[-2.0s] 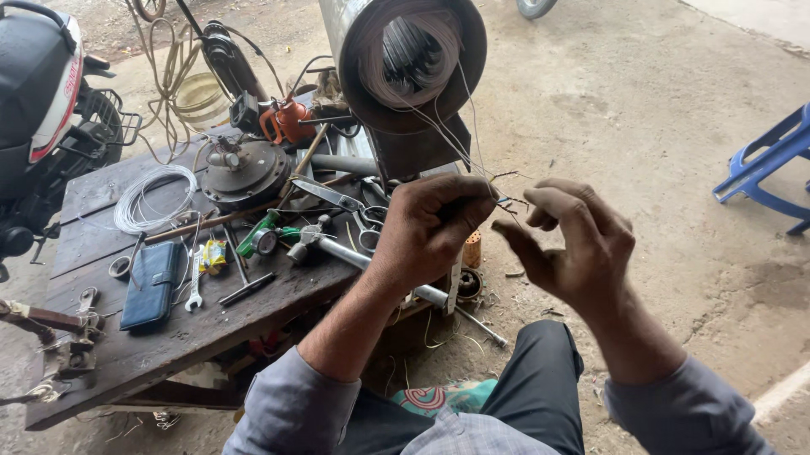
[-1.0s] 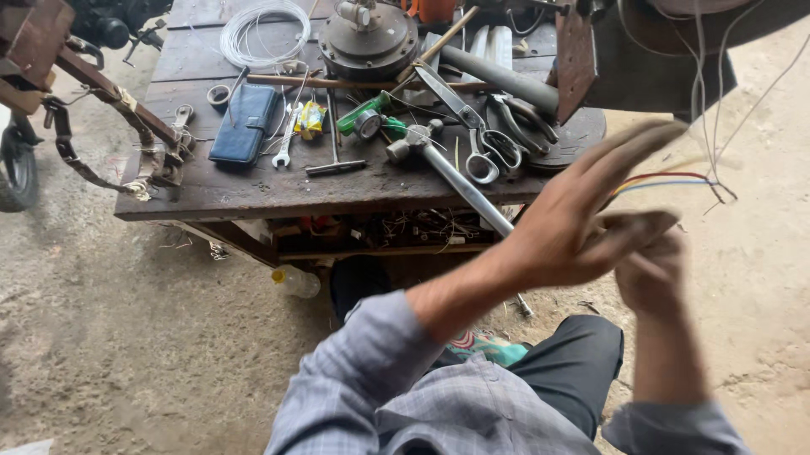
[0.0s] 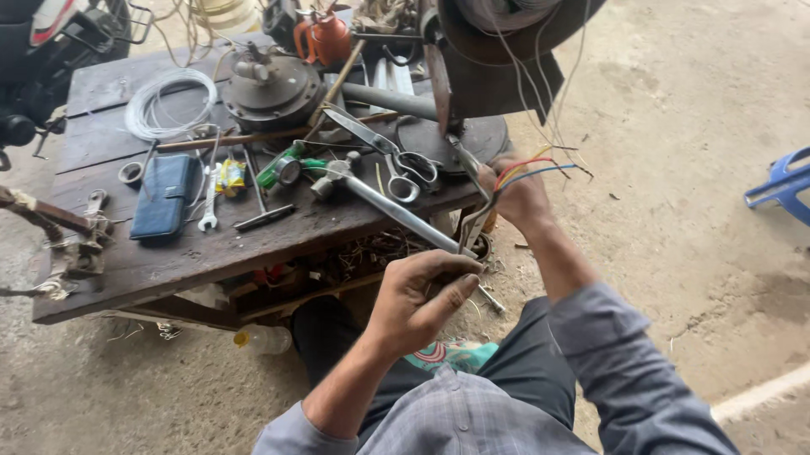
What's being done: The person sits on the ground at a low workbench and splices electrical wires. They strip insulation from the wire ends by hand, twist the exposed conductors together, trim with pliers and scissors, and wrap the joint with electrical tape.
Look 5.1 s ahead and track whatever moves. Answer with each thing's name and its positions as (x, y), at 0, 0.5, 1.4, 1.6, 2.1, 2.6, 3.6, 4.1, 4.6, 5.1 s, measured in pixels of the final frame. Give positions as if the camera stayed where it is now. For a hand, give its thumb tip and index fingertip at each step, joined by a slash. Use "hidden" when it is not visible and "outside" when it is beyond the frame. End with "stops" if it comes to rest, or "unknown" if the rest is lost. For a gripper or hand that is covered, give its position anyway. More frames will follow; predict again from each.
grey cable with red, yellow and blue wires: (496, 192) (500, 182) (511, 175) (512, 173) (508, 175) (502, 176) (498, 177) (499, 181) (532, 175) (528, 172)
dark-handled pliers: (471, 162) (527, 217) (619, 216) (600, 235) (606, 217) (620, 208) (606, 219) (680, 215) (653, 227) (606, 206)
left hand: (478, 280)/(483, 267) (534, 191)/(507, 144) (539, 182)/(546, 179) (533, 185)/(541, 179) (521, 182)/(530, 174) (519, 186)/(528, 180) (519, 186)/(526, 179) (521, 188)/(518, 172) (521, 179)/(521, 188) (529, 176)/(526, 187)
right hand: (459, 164)/(475, 173) (507, 203)/(495, 206) (595, 262)/(617, 251) (578, 301)/(581, 241) (587, 250)/(605, 233) (586, 252)/(623, 222) (605, 260)/(608, 262) (646, 290)/(626, 264) (611, 290)/(637, 253) (592, 272)/(619, 243)

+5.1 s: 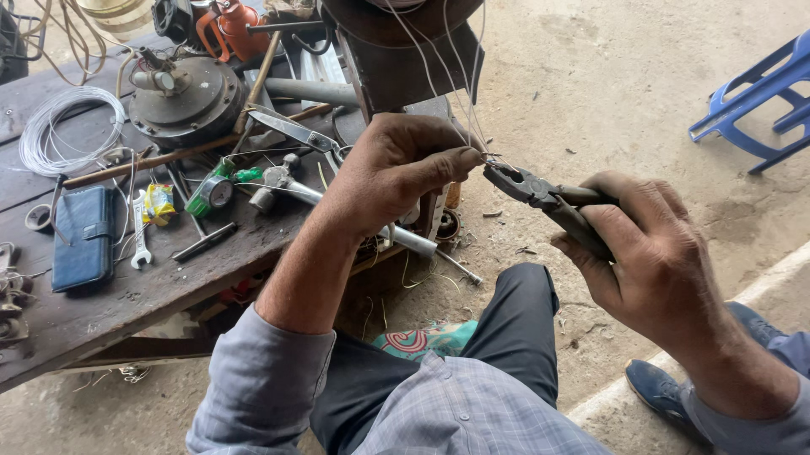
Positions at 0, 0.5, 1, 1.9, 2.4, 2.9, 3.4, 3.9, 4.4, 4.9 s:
grey cable with red, yellow and blue wires: (471, 157) (469, 154) (469, 146) (452, 153) (448, 153) (450, 149) (442, 169) (449, 162) (456, 155) (463, 155)
dark-handled pliers: (547, 198) (553, 198) (534, 222) (525, 200) (507, 216) (506, 226) (638, 233) (586, 223) (539, 191) (542, 193)
left hand: (474, 160)/(474, 169) (484, 158)/(475, 150) (493, 154)/(492, 144) (477, 156)/(473, 149) (476, 158)/(475, 154) (477, 161)/(477, 152) (429, 155)/(433, 145) (426, 180)/(435, 165) (447, 174)/(448, 165) (453, 178)/(449, 167)
right hand: (554, 246)/(576, 212) (552, 244)/(582, 216) (531, 292)/(531, 230) (529, 229)/(560, 181) (506, 287)/(506, 200) (536, 256)/(507, 258) (606, 286)/(595, 257) (575, 254)/(602, 222) (569, 211)/(592, 192) (576, 209)/(601, 185)

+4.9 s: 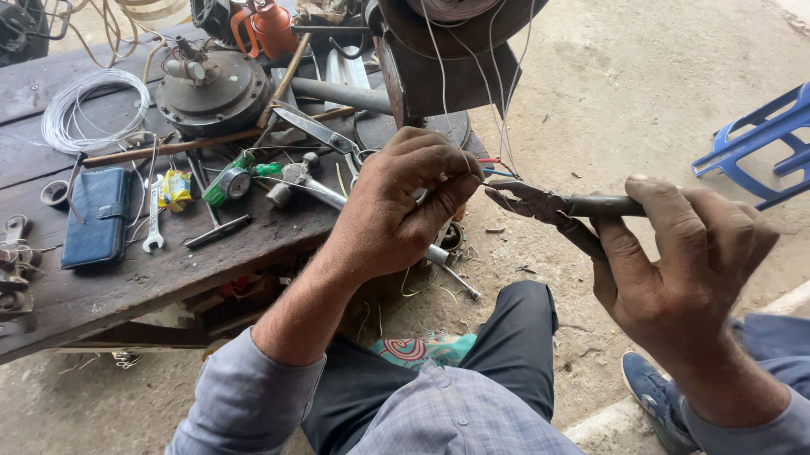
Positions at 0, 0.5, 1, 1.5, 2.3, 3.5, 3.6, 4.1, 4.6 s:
grey cable with red, yellow and blue wires: (481, 167) (482, 168) (467, 172) (463, 172) (433, 180) (450, 171) stops
dark-handled pliers: (557, 210) (535, 234) (535, 208) (531, 215) (523, 269) (422, 139) (415, 139) stops
large metal scissors: (344, 147) (344, 147) (344, 147) (344, 147) (344, 147) (344, 147) (342, 147) (390, 168) (552, 292)
left hand: (475, 187)/(472, 176) (471, 175)/(475, 169) (456, 181)/(453, 174) (453, 184)/(451, 177) (446, 192)/(445, 170) (324, 187)/(312, 157) (317, 210)/(312, 191) (364, 218)/(365, 201) (396, 169)/(328, 82)
right hand: (590, 228)/(616, 206) (543, 296)/(543, 232) (527, 236)/(565, 201) (523, 239)/(561, 206) (537, 308)/(511, 297) (413, 160)/(424, 140) (370, 176)/(375, 168) (405, 190)/(408, 185) (519, 328)/(525, 330)

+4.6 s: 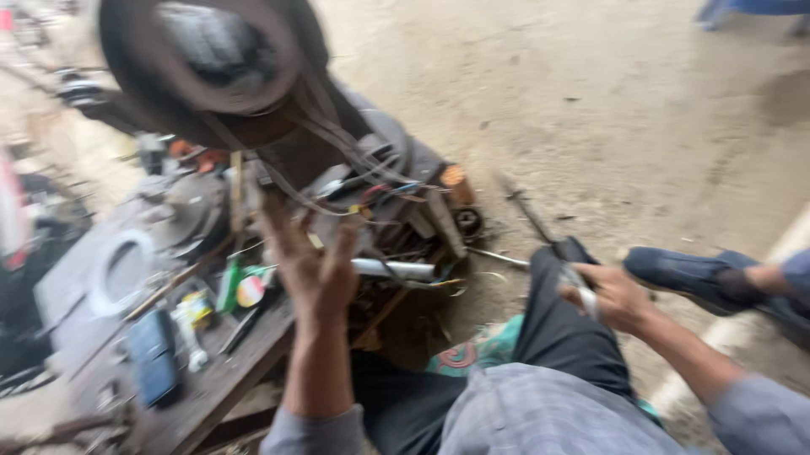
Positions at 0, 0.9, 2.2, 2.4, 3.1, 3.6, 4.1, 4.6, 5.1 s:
grey cable with red, yellow and blue wires: (364, 209) (408, 146) (406, 138) (408, 136) (402, 154) (410, 146) (408, 156) (432, 133) (434, 132)
large metal scissors: (554, 250) (469, 203) (473, 176) (476, 176) (473, 190) (476, 175) (535, 220) (488, 220) (471, 191)
left hand: (343, 217)/(250, 180) (455, 143)/(437, 117) (440, 131)/(441, 122) (440, 131)/(441, 122) (435, 141)/(434, 130) (439, 140)/(442, 131) (425, 161)/(406, 130) (440, 132)/(432, 111) (460, 125)/(455, 107)
right hand: (553, 291)/(564, 288) (485, 251)/(468, 250) (462, 241)/(464, 244) (464, 241)/(469, 247) (466, 251)/(469, 258) (487, 225)/(487, 242) (525, 278)/(524, 242) (496, 285)/(478, 269) (472, 257)/(477, 239)

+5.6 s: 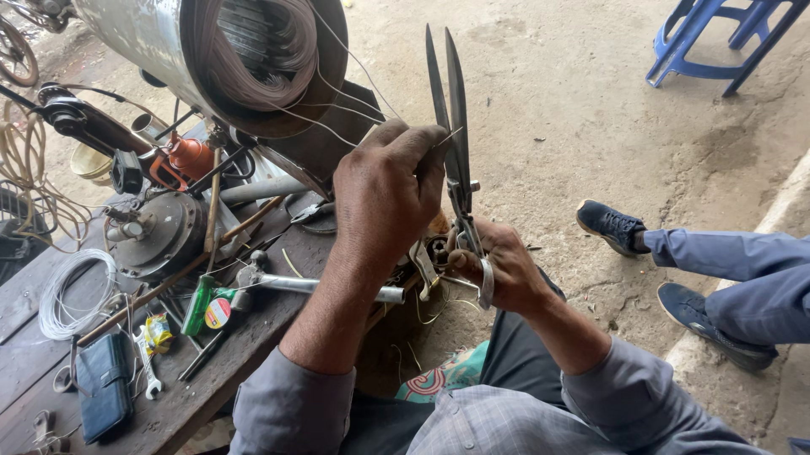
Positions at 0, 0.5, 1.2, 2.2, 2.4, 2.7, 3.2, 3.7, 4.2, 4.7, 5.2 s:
grey cable with red, yellow and blue wires: (424, 154) (408, 156) (401, 162) (410, 163) (409, 155) (408, 156) (406, 152) (399, 162) (376, 178) (376, 178) (388, 173)
large metal scissors: (461, 196) (515, 183) (475, 220) (465, 220) (470, 211) (462, 202) (465, 199) (520, 174) (455, 308) (319, 236) (293, 264)
left hand: (444, 150)/(438, 137) (424, 160)/(407, 138) (434, 161)/(410, 118) (428, 147)/(399, 128) (424, 147)/(378, 136) (422, 147)/(374, 135) (426, 142)/(381, 131) (420, 159)/(382, 148) (337, 238)/(324, 224) (372, 291)/(367, 286) (354, 209)/(275, 185)
right hand: (452, 261)/(457, 255) (503, 252)/(494, 247) (469, 294)/(482, 244) (463, 289)/(492, 229) (454, 280)/(493, 221) (449, 272)/(489, 212) (455, 265)/(485, 224) (503, 232)/(516, 242) (483, 347)/(515, 335) (358, 261)/(368, 247) (478, 139)/(462, 123)

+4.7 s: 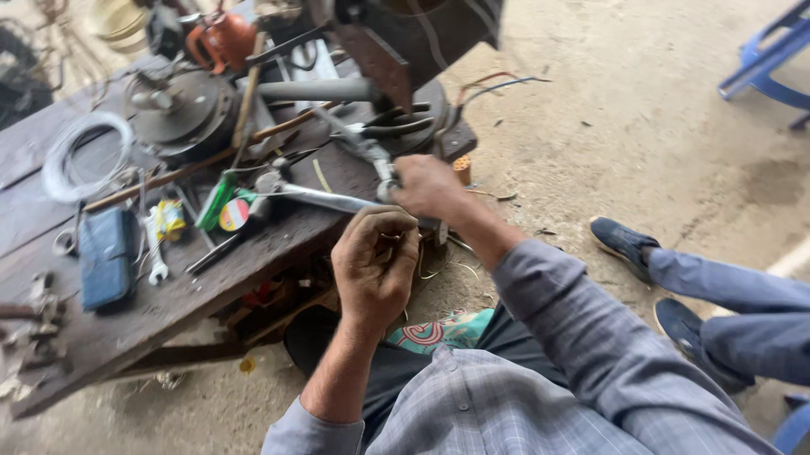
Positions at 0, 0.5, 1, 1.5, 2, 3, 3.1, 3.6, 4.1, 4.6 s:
grey cable with red, yellow and blue wires: (461, 104) (486, 103) (492, 123) (401, 203) (383, 220) (374, 228) (383, 223) (378, 216) (385, 231) (371, 224)
large metal scissors: (377, 157) (356, 178) stops
left hand: (410, 231)/(407, 225) (414, 139)/(339, 86) (403, 106)/(335, 17) (391, 188)/(391, 177) (400, 216)/(406, 214) (332, 147)/(359, 156) (339, 152)/(330, 144) (381, 120)/(382, 140) (384, 220)/(402, 212) (334, 220)/(345, 214)
right hand: (387, 199)/(399, 187) (564, 97)/(549, 75) (565, 118)/(531, 115) (454, 145)/(442, 156) (439, 132)/(431, 146) (406, 221)/(385, 227) (405, 222)/(387, 226) (397, 214)/(380, 211) (428, 211)/(409, 193) (488, 139)/(464, 110)

